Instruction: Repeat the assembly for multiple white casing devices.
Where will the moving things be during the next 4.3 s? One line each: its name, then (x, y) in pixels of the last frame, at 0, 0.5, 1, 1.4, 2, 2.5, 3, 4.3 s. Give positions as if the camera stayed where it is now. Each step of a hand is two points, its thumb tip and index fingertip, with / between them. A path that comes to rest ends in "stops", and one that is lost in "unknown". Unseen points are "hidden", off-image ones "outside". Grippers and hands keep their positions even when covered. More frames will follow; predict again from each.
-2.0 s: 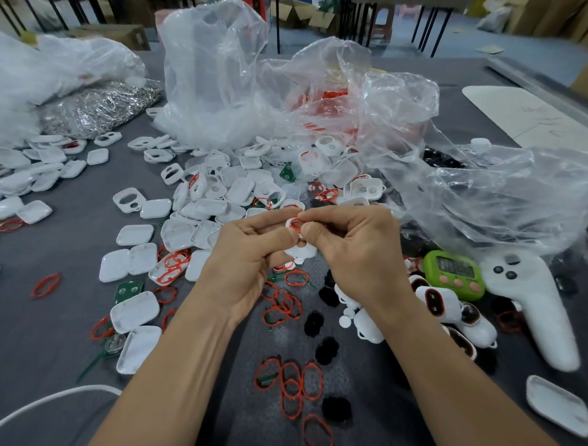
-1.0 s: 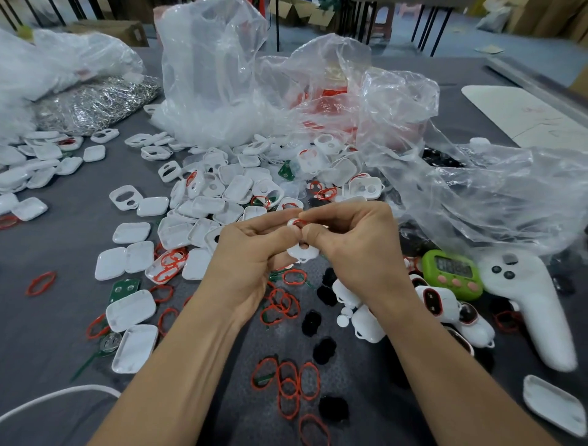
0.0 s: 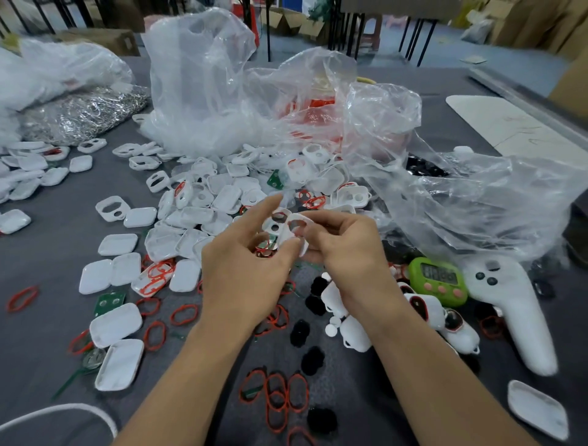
white casing front shell with cutouts: (292, 234) (246, 230) (269, 240) (275, 236) (276, 229) (276, 228) (283, 234) (295, 238)
black oval insert: hidden hidden (300, 237) (296, 234) (292, 235) (300, 224) (308, 228) (295, 230)
left hand: (297, 236)/(286, 196) (243, 221)/(255, 223) (273, 238)/(272, 226) (281, 236)/(288, 222) (290, 227)/(288, 213) (286, 227)/(291, 222) (291, 239)/(298, 236) (289, 240)/(312, 217)
right hand: (298, 228)/(292, 222) (328, 259)/(328, 258) (308, 244)/(305, 237) (309, 227)/(302, 222) (301, 228)/(299, 222) (311, 224)/(306, 220) (314, 233)/(308, 227) (305, 230)/(310, 226)

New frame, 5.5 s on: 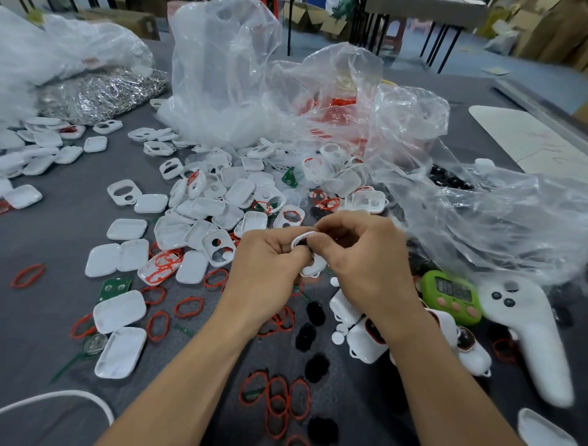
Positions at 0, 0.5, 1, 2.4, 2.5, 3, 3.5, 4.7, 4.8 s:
white casing front shell with cutouts: (309, 254) (307, 255) (290, 244) (222, 227) (232, 228) (267, 239) (278, 242) (274, 234) (274, 235)
black oval insert: (304, 242) (302, 242) (289, 234) (220, 221) (229, 222) (264, 233) (275, 234) (269, 230) (269, 231)
small white round button: hidden hidden hidden hidden hidden (300, 229) (291, 243) hidden hidden
left hand: (305, 254)/(336, 237) (306, 267)/(329, 242) (287, 232)/(311, 224) (226, 213)/(232, 208) (236, 211)/(242, 209) (274, 216)/(286, 220) (283, 227)/(296, 220) (275, 220)/(279, 214) (277, 221)/(280, 214)
right hand: (307, 234)/(312, 231) (308, 238)/(296, 235) (320, 224)/(318, 218) (352, 230)/(338, 232) (333, 228)/(333, 229) (306, 221)/(301, 220) (291, 250)/(287, 235) (288, 232)/(286, 238) (289, 234)/(286, 240)

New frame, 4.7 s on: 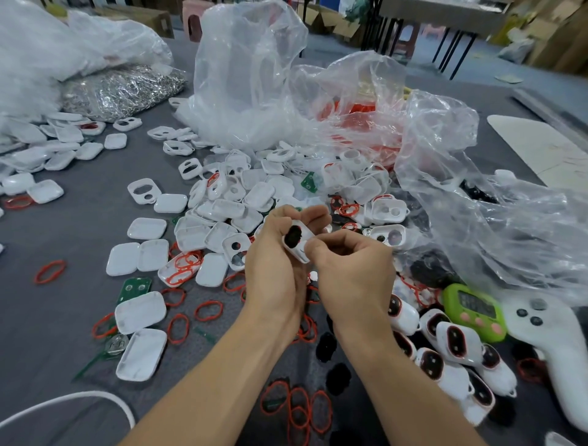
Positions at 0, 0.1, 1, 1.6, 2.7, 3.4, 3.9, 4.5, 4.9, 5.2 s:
white casing front shell with cutouts: (298, 241) (298, 242) (309, 249) (313, 251) (306, 247) (342, 238) (335, 234) (270, 199) (290, 213) (310, 224)
black oval insert: (292, 236) (293, 238) (307, 248) (309, 242) (301, 239) (340, 229) (333, 227) (266, 192) (286, 206) (305, 217)
translucent plastic insert: hidden hidden hidden hidden hidden hidden hidden hidden (338, 178) (340, 220)
left hand: (299, 226)/(304, 220) (302, 228)/(306, 221) (321, 244)/(322, 234) (320, 234)/(328, 226) (308, 225)/(316, 222) (332, 227)/(357, 219) (329, 226)/(349, 211) (258, 193)/(277, 178) (288, 206)/(299, 188) (307, 221)/(318, 196)
right hand: (310, 239)/(309, 245) (312, 240)/(309, 247) (319, 240)/(310, 245) (316, 254)/(348, 247) (334, 225)/(330, 267) (331, 247)/(332, 251) (324, 243)/(328, 259) (317, 201)/(314, 198) (346, 173)/(358, 173) (351, 207)/(359, 209)

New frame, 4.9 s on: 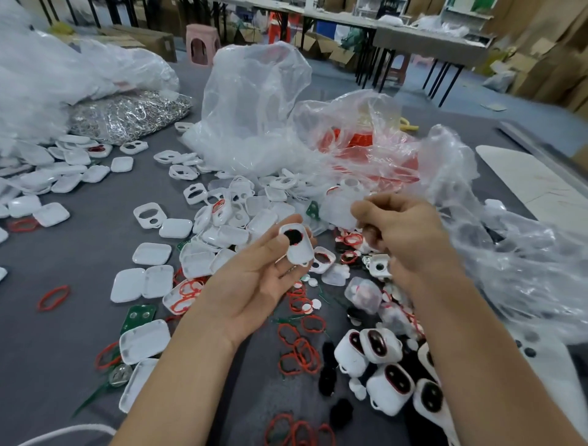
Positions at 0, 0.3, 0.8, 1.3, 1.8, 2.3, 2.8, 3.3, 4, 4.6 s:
white casing front shell with cutouts: (296, 244) (315, 256) (307, 252) (317, 257) (318, 257) (319, 259) (267, 230) (279, 235) (296, 247) (299, 247)
black oval insert: (292, 237) (310, 249) (303, 246) (313, 248) (315, 249) (317, 250) (264, 223) (276, 228) (292, 239) (295, 239)
translucent plastic insert: (341, 211) (344, 252) (353, 239) (317, 256) (318, 257) (319, 260) (267, 230) (279, 235) (296, 247) (299, 247)
green circuit board with coin battery: (313, 211) (313, 211) (313, 211) (313, 211) (313, 211) (313, 211) (312, 209) (328, 224) (329, 322) (361, 293)
left hand: (295, 238)/(305, 220) (313, 254)/(323, 228) (306, 252)/(315, 225) (322, 269)/(325, 232) (315, 256)/(327, 229) (315, 257)/(330, 231) (260, 223)/(278, 204) (273, 229)/(289, 211) (291, 240)/(306, 220) (292, 243)/(306, 220)
right hand: (349, 207)/(360, 207) (354, 240)/(362, 243) (357, 238)/(364, 238) (314, 237)/(325, 246) (334, 244)/(320, 230) (339, 261)/(328, 238) (323, 218)/(312, 211) (321, 213)/(329, 211) (327, 305)/(321, 305) (364, 293)/(340, 261)

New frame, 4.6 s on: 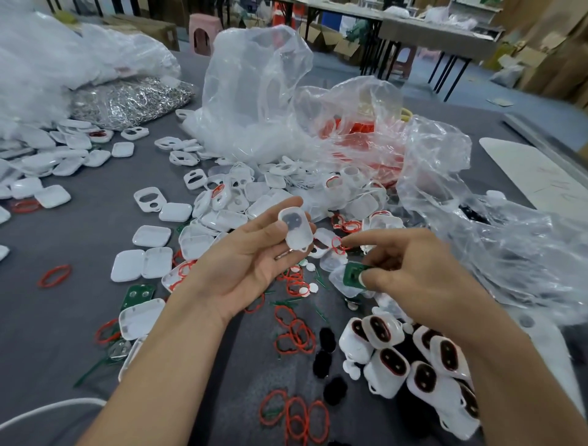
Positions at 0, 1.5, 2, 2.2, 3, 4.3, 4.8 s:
white casing front shell with cutouts: (296, 229) (319, 259) (320, 258) (322, 255) (320, 258) (321, 264) (317, 260)
green circuit board with coin battery: (356, 275) (319, 255) (319, 255) (320, 252) (320, 255) (321, 261) (317, 258)
left hand: (289, 224)/(303, 203) (311, 247)/(334, 235) (318, 246)/(336, 230) (320, 241)/(339, 232) (318, 259)/(336, 241) (319, 263)/(340, 248) (316, 257)/(332, 242)
right hand: (360, 276)/(336, 244) (325, 243)/(325, 244) (322, 241)/(321, 229) (324, 240)/(323, 228) (328, 243)/(322, 234) (325, 260)/(323, 242) (320, 268)/(314, 241)

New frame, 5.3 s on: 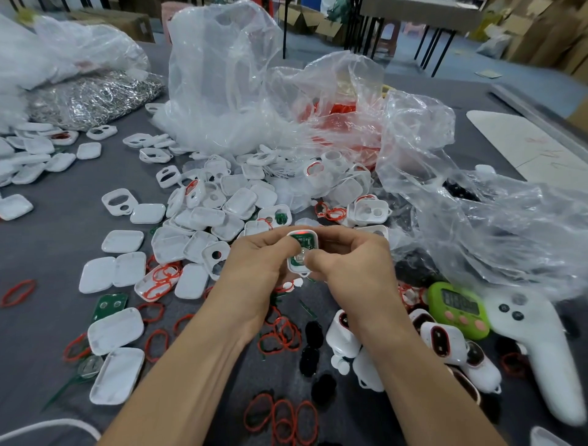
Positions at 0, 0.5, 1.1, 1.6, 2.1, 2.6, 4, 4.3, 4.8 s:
white casing front shell with cutouts: (301, 252) (294, 251) (305, 260) (295, 255) (297, 254) (282, 245) (223, 225) (233, 226) (274, 242)
green circuit board with coin battery: (301, 249) (294, 249) (305, 259) (296, 251) (298, 250) (282, 243) (221, 223) (232, 224) (275, 239)
white casing back cover: hidden hidden hidden hidden hidden hidden (259, 189) (277, 188) (315, 220)
left hand: (300, 249)/(318, 236) (299, 241)/(307, 234) (311, 253)/(326, 239) (290, 255)/(313, 236) (298, 247)/(313, 236) (278, 242)/(290, 231) (217, 220)/(223, 206) (226, 220)/(234, 209) (270, 234)/(285, 221)
right hand: (306, 259)/(298, 234) (306, 255)/(292, 234) (310, 242)/(304, 227) (297, 255)/(289, 232) (297, 262)/(291, 238) (364, 271)/(355, 267) (269, 191)/(261, 186) (281, 185)/(280, 180) (324, 229)/(325, 219)

